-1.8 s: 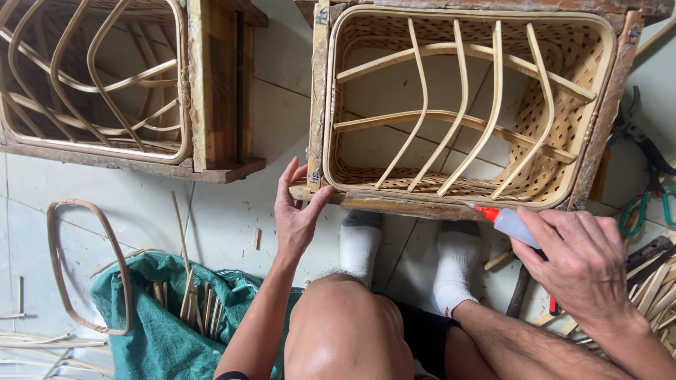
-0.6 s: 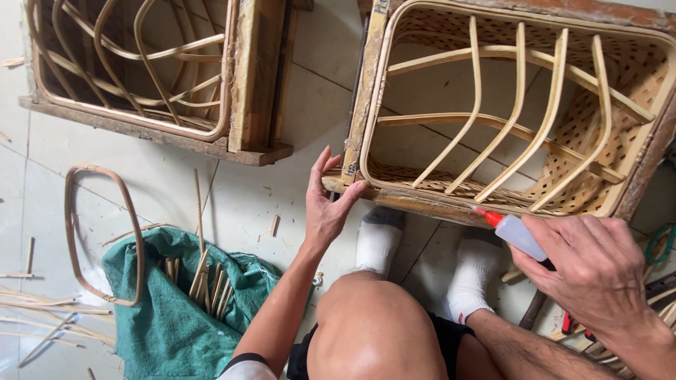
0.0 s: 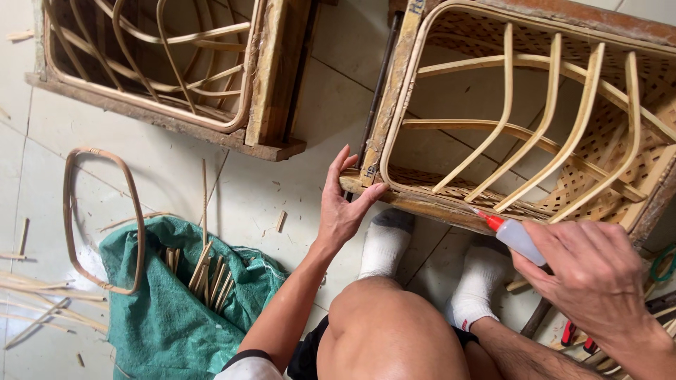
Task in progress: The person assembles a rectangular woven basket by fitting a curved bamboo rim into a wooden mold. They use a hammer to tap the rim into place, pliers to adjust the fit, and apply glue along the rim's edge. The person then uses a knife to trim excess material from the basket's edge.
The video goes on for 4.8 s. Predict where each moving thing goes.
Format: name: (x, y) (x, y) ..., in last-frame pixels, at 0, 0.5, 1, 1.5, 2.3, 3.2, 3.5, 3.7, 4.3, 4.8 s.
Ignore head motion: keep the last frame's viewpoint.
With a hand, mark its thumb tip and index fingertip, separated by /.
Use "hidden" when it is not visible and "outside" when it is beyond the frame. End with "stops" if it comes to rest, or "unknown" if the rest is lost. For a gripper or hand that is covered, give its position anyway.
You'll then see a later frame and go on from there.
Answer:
glue bottle with red cap: (515, 237) (489, 223) (471, 218) (474, 207) (411, 120) (423, 79) (440, 44) (444, 35) (443, 10) outside
wooden mold with woven basket: (528, 121) (515, 116) (506, 118) (504, 113) (512, 135) (516, 131) (517, 122) (518, 119) (519, 120) (524, 122)
left hand: (382, 188)/(347, 148) (385, 188)/(347, 146) (380, 186)/(345, 145) (381, 185)/(343, 143) (378, 183)/(328, 150) (379, 182)/(329, 150) (379, 183)/(329, 149) (379, 182)/(331, 150) (377, 181)/(339, 149) (378, 184)/(361, 158)
right hand: (517, 253)/(528, 222) (495, 241)/(501, 209) (475, 234)/(482, 206) (480, 225)/(483, 189) (434, 110)/(409, 96) (448, 66)/(422, 52) (462, 28)/(438, 15) (470, 18)/(445, 7) outside outside

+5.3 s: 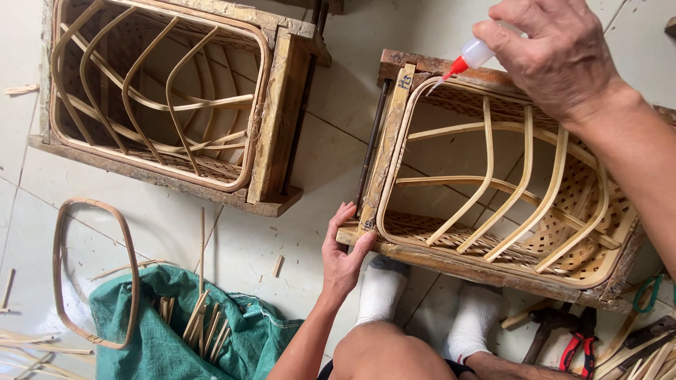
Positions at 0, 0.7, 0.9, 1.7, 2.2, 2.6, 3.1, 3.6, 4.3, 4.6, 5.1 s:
glue bottle with red cap: (476, 54) (501, 69) (504, 88) (464, 109) (449, 92) (446, 75) (425, 129) (418, 149) (419, 145) (607, 134) (567, 129)
left hand: (372, 235)/(356, 209) (370, 233)/(354, 208) (370, 233)/(354, 208) (371, 234)/(355, 208) (371, 234)/(355, 208) (371, 234)/(355, 207) (370, 234)/(354, 207) (371, 234)/(354, 206) (368, 233)/(351, 205) (353, 232)/(338, 206) (346, 231)/(329, 206)
right hand: (499, 36)/(498, 34) (513, 74)/(519, 54) (512, 106)/(517, 75) (477, 106)/(472, 88) (468, 79)/(454, 69) (464, 66)/(454, 55) (442, 118)/(425, 107) (435, 134)/(415, 125) (440, 133)/(425, 122) (577, 150)/(604, 118) (566, 146)/(587, 119)

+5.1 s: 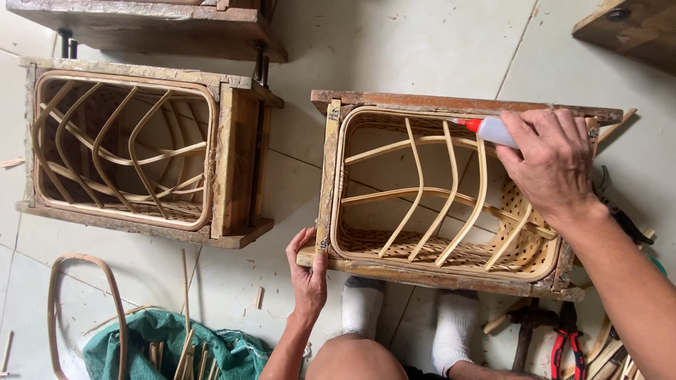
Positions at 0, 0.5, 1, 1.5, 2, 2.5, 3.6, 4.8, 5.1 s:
glue bottle with red cap: (495, 131) (491, 126) (526, 135) (564, 141) (591, 203) (571, 208) (573, 279) (552, 300) (540, 302)
wooden mold with woven basket: (454, 192) (450, 190) (448, 193) (438, 193) (425, 192) (416, 190) (426, 190) (437, 179) (443, 179)
left hand: (321, 253)/(304, 232) (321, 253)/(305, 232) (322, 253)/(306, 232) (320, 251)/(306, 233) (314, 253)/(301, 232) (305, 256)/(297, 234) (311, 259)/(302, 236) stops
right hand: (500, 147)/(507, 121) (500, 141)/(506, 116) (536, 146)/(546, 126) (571, 154)/(582, 135) (593, 205)/(580, 201) (580, 208)/(559, 218) (577, 280)/(557, 278) (558, 315)/(567, 290) (548, 317)/(556, 292)

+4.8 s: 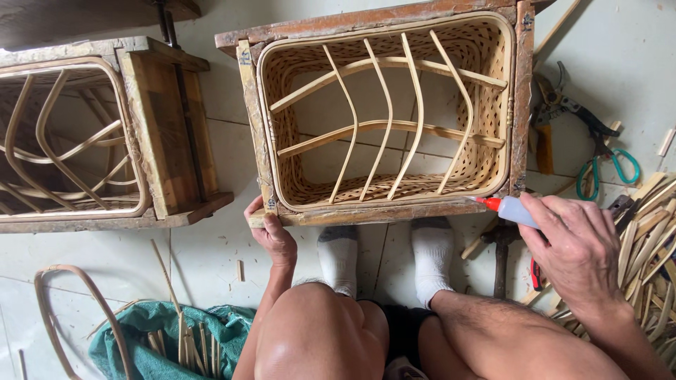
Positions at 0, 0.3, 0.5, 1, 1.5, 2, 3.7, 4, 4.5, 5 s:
glue bottle with red cap: (515, 211) (502, 215) (485, 211) (458, 215) (424, 219) (408, 218) hidden (637, 60) stops
wooden mold with woven basket: (389, 114) (393, 112) (397, 112) (401, 116) (396, 117) (390, 116) (411, 146) (423, 153) outside (469, 94)
left hand: (268, 218)/(263, 198) (271, 217)/(265, 196) (271, 216)/(265, 195) (272, 217)/(267, 196) (271, 216)/(268, 193) (274, 214)/(269, 194) (253, 51)/(276, 76) (257, 60)/(280, 77) outside (198, 28)/(241, 1)
right hand: (525, 225)/(527, 197) (513, 229)/(513, 200) (499, 226)/(497, 198) (475, 231)/(468, 202) (440, 234)/(430, 202) (423, 235)/(410, 199) (601, 70)/(595, 73) (618, 42)/(583, 62) (647, 53)/(627, 71) (559, 201)/(556, 221)

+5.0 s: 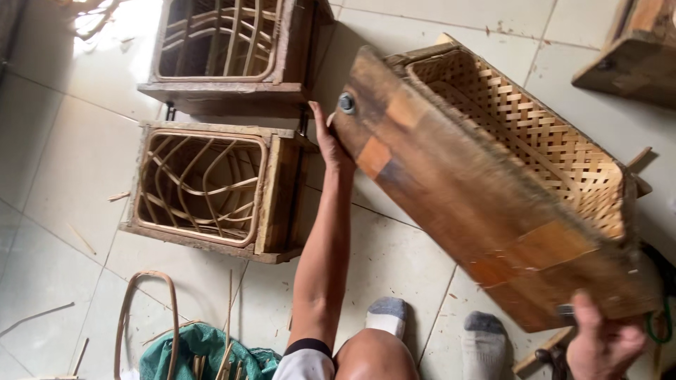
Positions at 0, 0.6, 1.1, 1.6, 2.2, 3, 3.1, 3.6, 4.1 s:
wooden mold with woven basket: (496, 185) (440, 176) (437, 158) (424, 166) (412, 173) (419, 184) stops
knife with dark blade and wooden handle: hidden hidden hidden (649, 379) (633, 373) (496, 299) (500, 293) (501, 297) (401, 298)
left hand: (312, 105)/(342, 97) (334, 159)/(346, 155) (383, 205)/(354, 167) (432, 267)/(426, 233) (420, 288)/(410, 262) (443, 281)/(458, 256) (443, 282)/(460, 255) (444, 281)/(466, 255) (332, 237)/(331, 216)
right hand: (582, 302)/(582, 325) (406, 319)/(426, 312) (517, 240)/(528, 239) (517, 364)/(520, 356) (616, 368)/(634, 374) (508, 330)/(498, 287) (516, 317)/(507, 287) (522, 334)/(506, 286) (424, 324)/(415, 288)

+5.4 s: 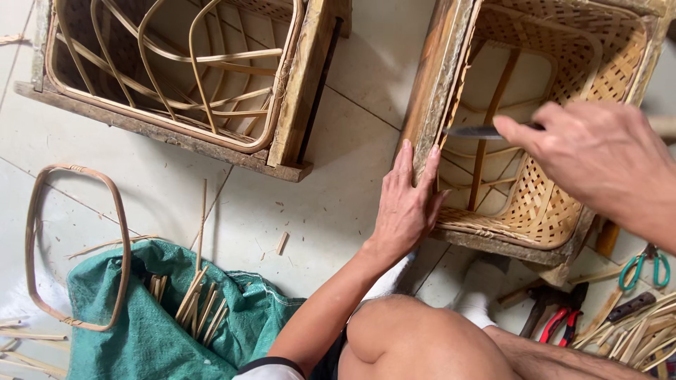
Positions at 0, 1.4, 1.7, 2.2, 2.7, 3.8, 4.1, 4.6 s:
wooden mold with woven basket: (533, 127) (533, 118) (523, 131) (527, 130) (519, 132) (489, 144) (489, 143) (501, 136)
knife with dark blade and wooden handle: (502, 132) outside outside outside outside (647, 37) (639, 42) (670, 188)
left hand: (444, 194)/(434, 148) (464, 119)/(415, 67) (447, 100)/(413, 49) (454, 68)/(417, 19) (443, 73)/(416, 21) (581, 49)/(548, 13) (579, 46)/(547, 11) (593, 109)/(587, 49)
right hand: (540, 139)/(506, 120) (598, 19)/(590, 16) outside outside outside (664, 45)/(664, 40) (650, 44)/(645, 48) (642, 166)/(629, 174)

